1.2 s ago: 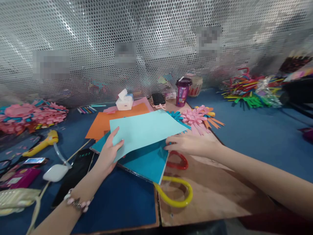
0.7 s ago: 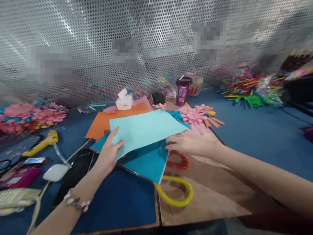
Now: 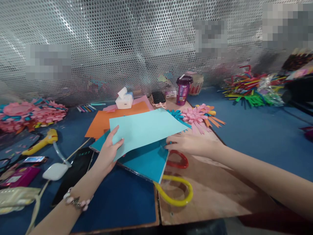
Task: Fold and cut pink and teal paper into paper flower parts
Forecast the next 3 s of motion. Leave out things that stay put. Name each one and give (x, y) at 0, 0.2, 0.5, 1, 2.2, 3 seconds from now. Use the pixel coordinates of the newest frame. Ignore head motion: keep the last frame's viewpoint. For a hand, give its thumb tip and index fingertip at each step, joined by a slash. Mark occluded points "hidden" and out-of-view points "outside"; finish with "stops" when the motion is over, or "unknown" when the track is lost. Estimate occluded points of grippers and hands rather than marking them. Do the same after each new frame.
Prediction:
right hand: (176, 145)/(169, 149) (176, 145)/(169, 149) (177, 145)/(170, 149) (177, 145)/(170, 150) (177, 145)/(173, 152) (174, 148)/(175, 151)

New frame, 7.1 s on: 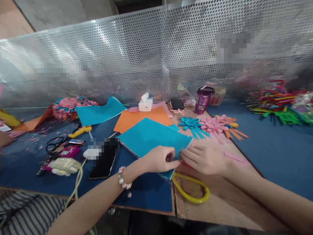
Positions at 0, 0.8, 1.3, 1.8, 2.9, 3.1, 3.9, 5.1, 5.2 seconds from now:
left hand: (181, 162)/(171, 161) (178, 161)/(171, 161) (177, 160)/(172, 161) (177, 160)/(171, 161) (177, 160)/(172, 162) (178, 161)/(171, 162) (174, 162)/(171, 161) (176, 170)/(170, 163) (176, 170)/(170, 163)
right hand: (187, 157)/(184, 157) (184, 159)/(183, 158) (182, 160)/(179, 159) (182, 158)/(180, 159) (181, 162)/(180, 162) (181, 162)/(180, 162) (181, 163)/(181, 163) (181, 166)/(184, 168) (181, 167)/(185, 169)

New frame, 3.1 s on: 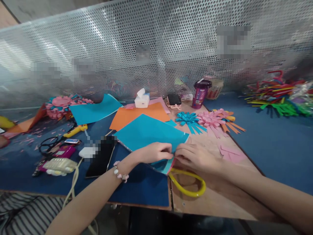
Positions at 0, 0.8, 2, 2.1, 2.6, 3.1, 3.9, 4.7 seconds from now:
left hand: (174, 157)/(168, 157) (171, 157)/(167, 157) (172, 165)/(167, 159) (172, 165)/(167, 159) (171, 166)/(167, 160) (171, 166)/(167, 160) (170, 164)/(167, 160) (172, 163)/(167, 161)
right hand: (178, 158)/(177, 158) (178, 158)/(177, 158) (178, 162)/(181, 163) (178, 162)/(181, 164) stops

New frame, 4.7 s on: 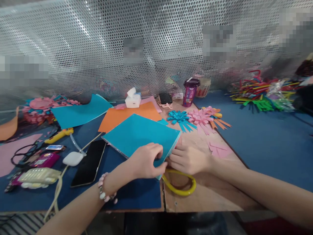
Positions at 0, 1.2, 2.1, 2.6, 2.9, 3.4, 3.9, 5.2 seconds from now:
left hand: (164, 164)/(159, 161) (164, 167)/(165, 149) stops
right hand: (170, 162)/(175, 164) (168, 162)/(170, 162) (169, 156)/(166, 159) (168, 157)/(166, 160) (169, 155)/(166, 160) stops

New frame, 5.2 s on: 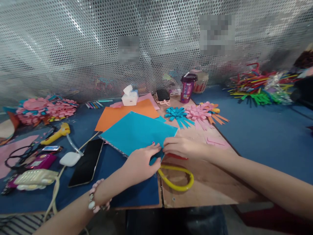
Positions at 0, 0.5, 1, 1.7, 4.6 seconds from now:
left hand: (160, 158)/(164, 148) (160, 158)/(163, 148) (160, 158)/(164, 148) (159, 158)/(163, 147) (154, 161)/(152, 152)
right hand: (168, 151)/(164, 155) (168, 152)/(164, 155) (168, 151)/(164, 155) (169, 153)/(167, 154) (159, 149)/(163, 160)

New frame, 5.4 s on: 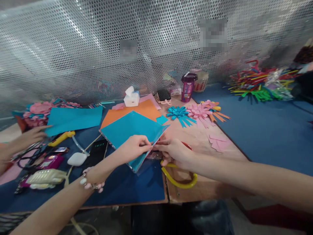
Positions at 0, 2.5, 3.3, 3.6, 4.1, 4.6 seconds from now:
right hand: (153, 146)/(149, 146) (155, 147)/(151, 145) (153, 136)/(160, 145) (151, 136)/(162, 140) (151, 136)/(155, 138) (152, 135)/(155, 142)

